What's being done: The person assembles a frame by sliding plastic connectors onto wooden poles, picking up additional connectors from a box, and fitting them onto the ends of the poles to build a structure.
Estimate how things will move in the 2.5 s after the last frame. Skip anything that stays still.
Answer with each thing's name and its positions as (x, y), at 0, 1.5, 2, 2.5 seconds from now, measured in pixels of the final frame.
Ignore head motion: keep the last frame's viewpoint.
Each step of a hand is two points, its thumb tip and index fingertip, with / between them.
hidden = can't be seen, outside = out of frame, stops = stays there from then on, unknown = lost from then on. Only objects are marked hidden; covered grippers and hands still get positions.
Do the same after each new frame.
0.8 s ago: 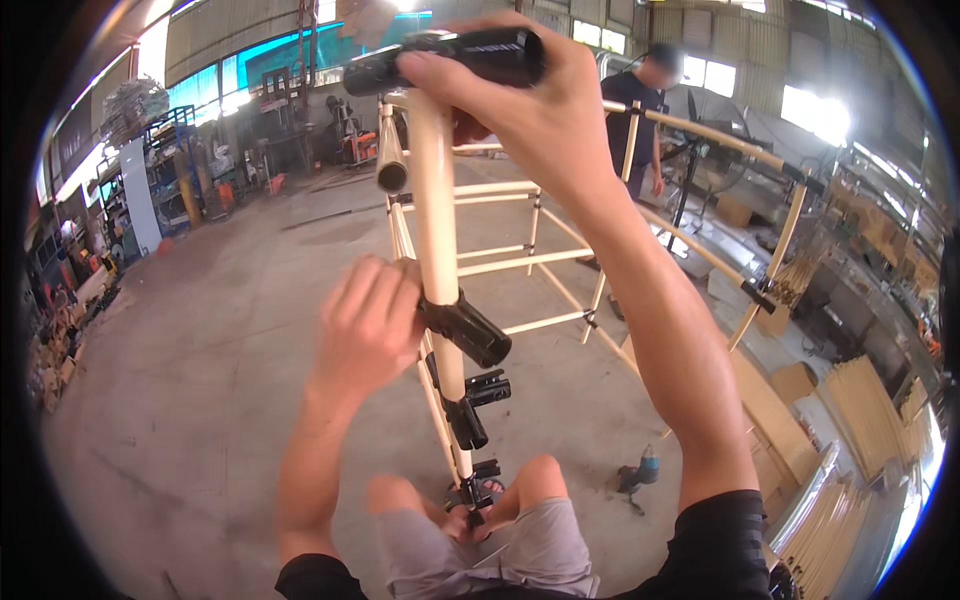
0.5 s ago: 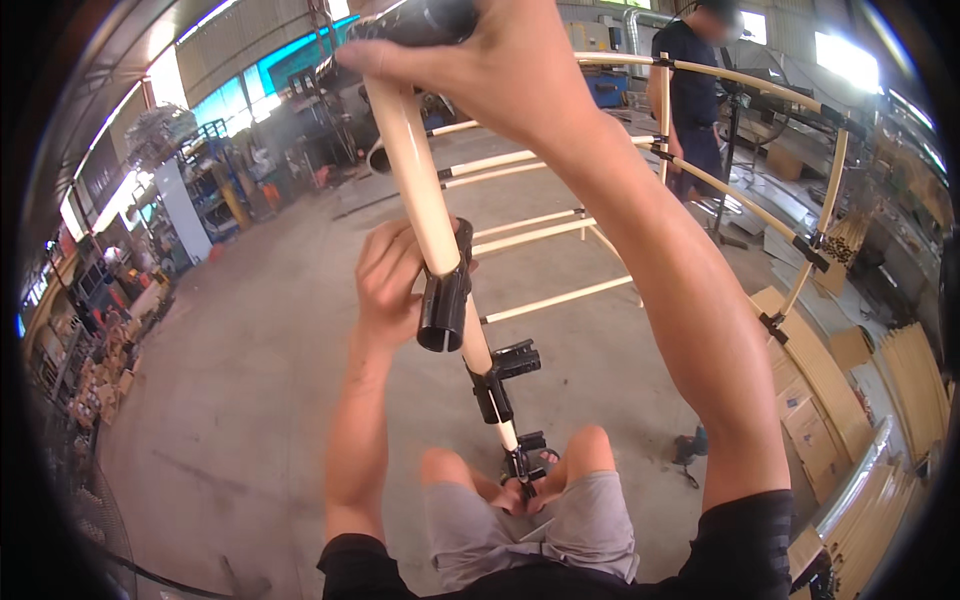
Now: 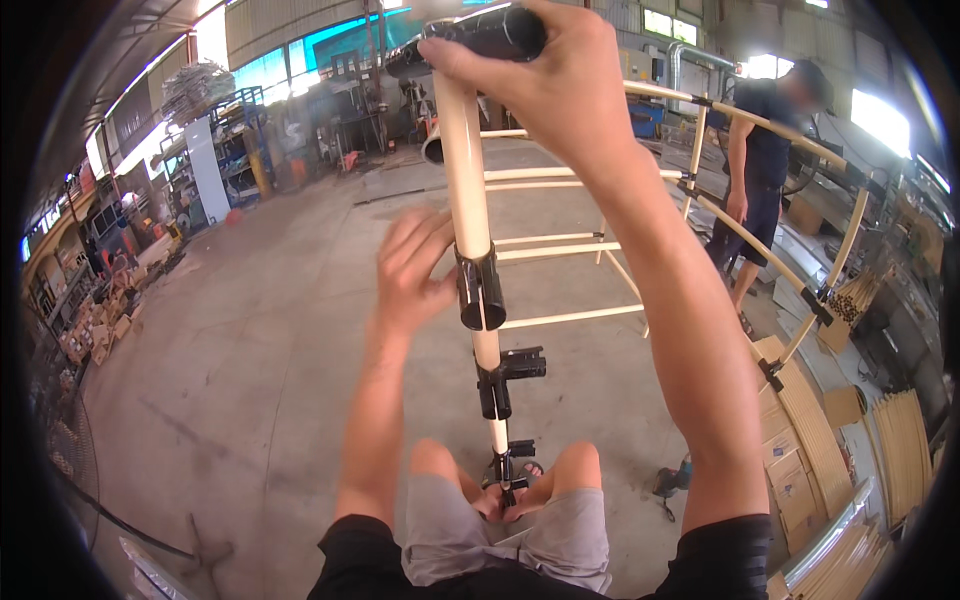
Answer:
black plastic cross connector: (478, 285) (517, 222) (511, 224) (506, 179)
left hand: (473, 250)/(465, 218) (478, 221)/(471, 177) (483, 206)/(476, 165) (468, 188)/(458, 138)
right hand: (447, 37)/(471, 27) (481, 45)/(502, 32) (470, 47)/(495, 31) (470, 47)/(495, 29)

